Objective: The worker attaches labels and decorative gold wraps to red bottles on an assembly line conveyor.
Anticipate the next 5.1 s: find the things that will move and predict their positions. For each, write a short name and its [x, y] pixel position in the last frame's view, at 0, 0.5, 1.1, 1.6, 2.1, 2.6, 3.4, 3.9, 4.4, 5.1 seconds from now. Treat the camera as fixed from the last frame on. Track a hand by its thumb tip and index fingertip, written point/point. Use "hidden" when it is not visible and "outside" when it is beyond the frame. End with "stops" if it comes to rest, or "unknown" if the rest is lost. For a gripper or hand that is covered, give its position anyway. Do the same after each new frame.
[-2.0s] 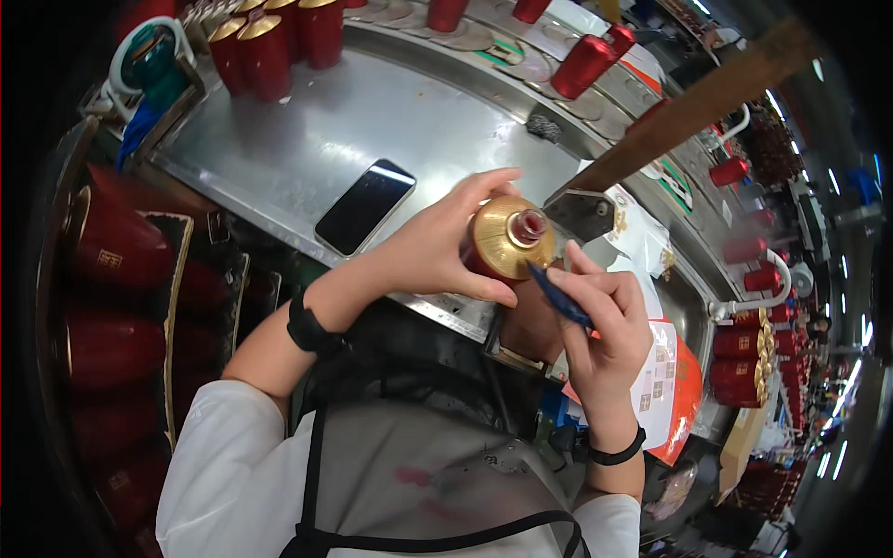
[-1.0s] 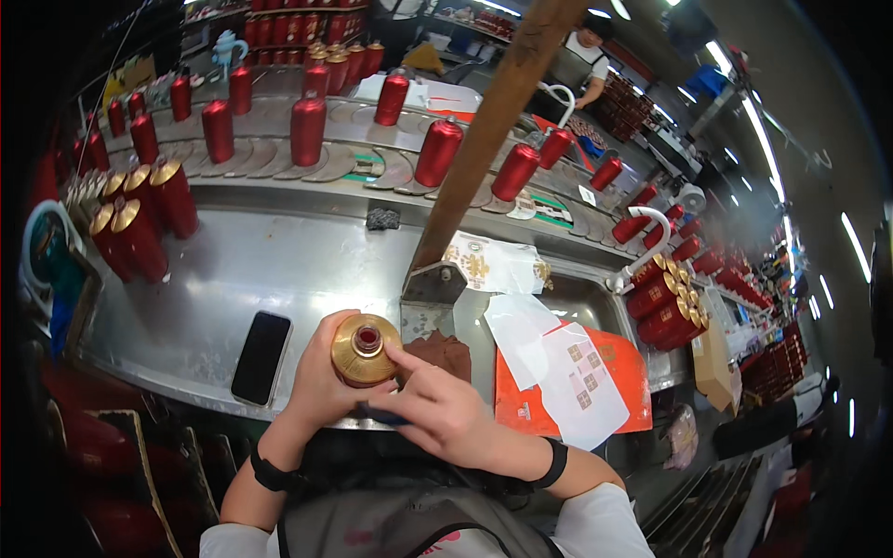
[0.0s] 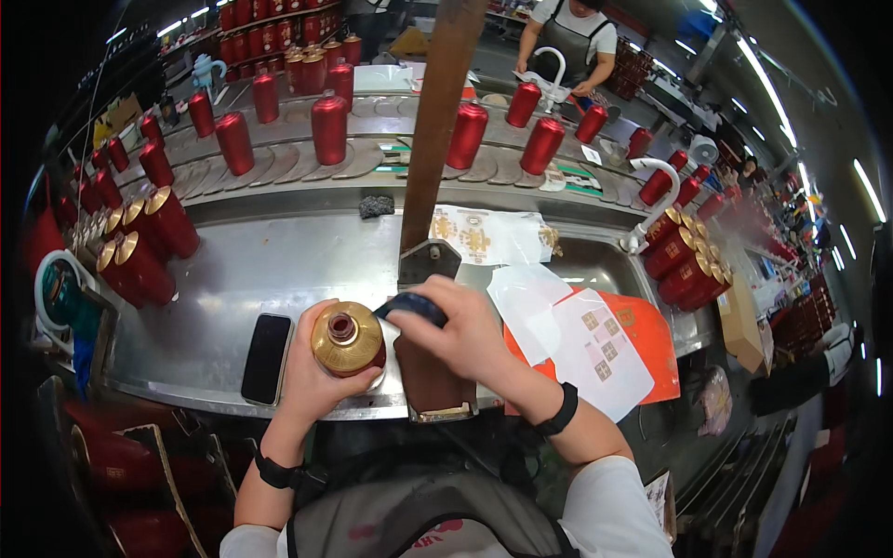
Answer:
red bottle with gold top: [349, 343] [343, 339] [358, 345] [450, 314] [432, 327] [433, 357] [427, 361] [414, 385] [430, 359] [426, 362]
blue scraper: [413, 307] [442, 293] [432, 262] [518, 310] [483, 345] [503, 365] [587, 260] [601, 237] [605, 229] [615, 221]
small gold label on pink film: hidden hidden hidden hidden hidden hidden hidden [604, 209] [615, 212] [633, 212]
left hand: [377, 372]/[335, 305] [378, 368]/[343, 294] [380, 339]/[344, 271] [432, 234]/[452, 251] [424, 262]/[436, 267] [410, 329]/[420, 318] [398, 338]/[399, 332] [393, 365]/[385, 365] [410, 347]/[401, 348] [403, 346]/[392, 354]
right hand: [394, 322]/[400, 300] [427, 297]/[437, 283] [412, 253]/[417, 241] [493, 267]/[489, 300] [465, 325]/[463, 327] [476, 341]/[472, 349] [592, 235]/[597, 240] [601, 221]/[610, 218] [611, 212]/[621, 216] [625, 210]/[629, 216]

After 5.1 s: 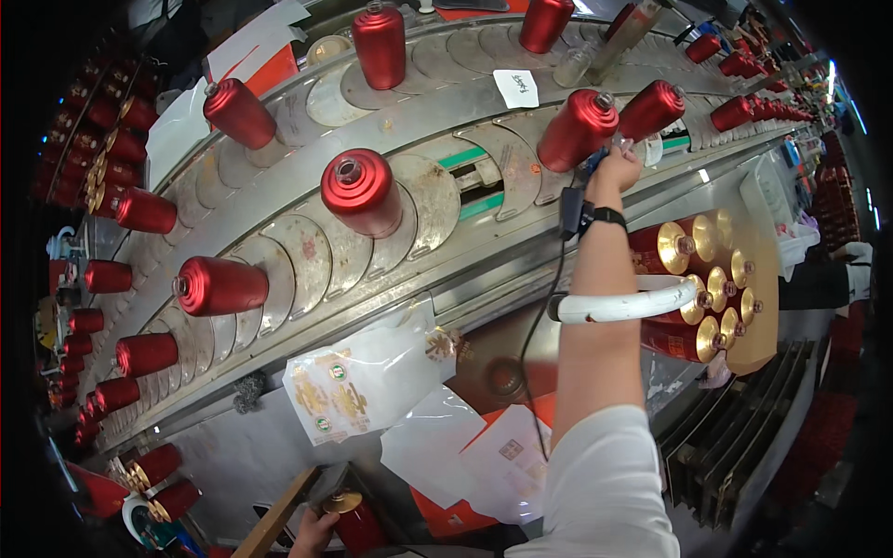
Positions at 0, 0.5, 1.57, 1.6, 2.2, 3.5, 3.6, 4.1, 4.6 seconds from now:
red bottle with gold top: [356, 522] [349, 528] [347, 535] [347, 535] [347, 535] [347, 535] [347, 535] [347, 535] [368, 491]
blue scraper: [593, 163] [536, 346] outside outside hidden outside outside outside [591, 318]
small gold label on pink film: [622, 145] [555, 275] outside outside outside outside outside outside hidden
small square gold label: hidden hidden [499, 555] [511, 549] [552, 482] [538, 536] [538, 536] [538, 536] hidden
left hand: [335, 515]/[337, 491] [329, 516]/[322, 480] outside outside outside outside outside outside [372, 515]/[340, 471]
right hand: [608, 145]/[616, 151] [562, 303]/[572, 295] outside outside [556, 489]/[566, 476] outside outside outside [568, 312]/[573, 300]

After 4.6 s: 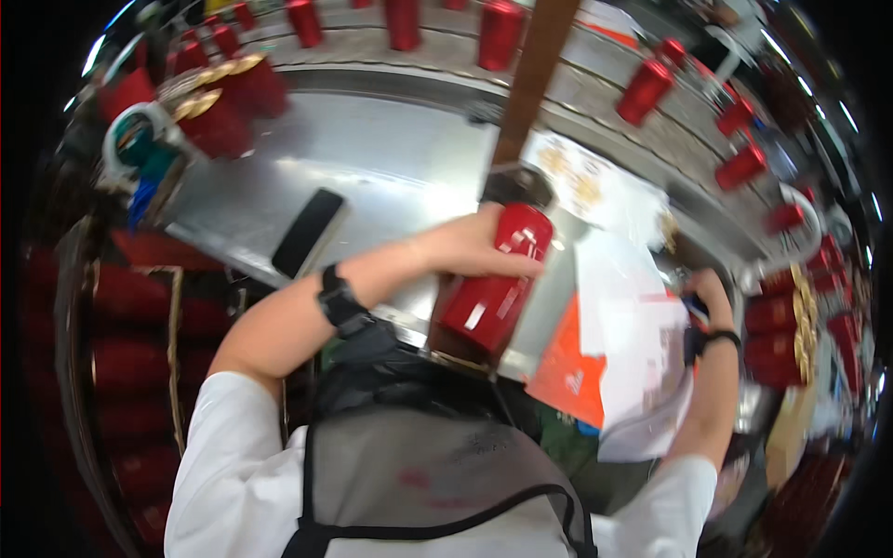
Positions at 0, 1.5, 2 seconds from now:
red bottle with gold top: [498, 276] [503, 261] [471, 243]
left hand: [530, 271]/[511, 221] [520, 218]/[520, 204] [473, 193]/[477, 190]
right hand: [681, 291]/[687, 285] [775, 365]/[770, 357] [776, 373]/[779, 360]

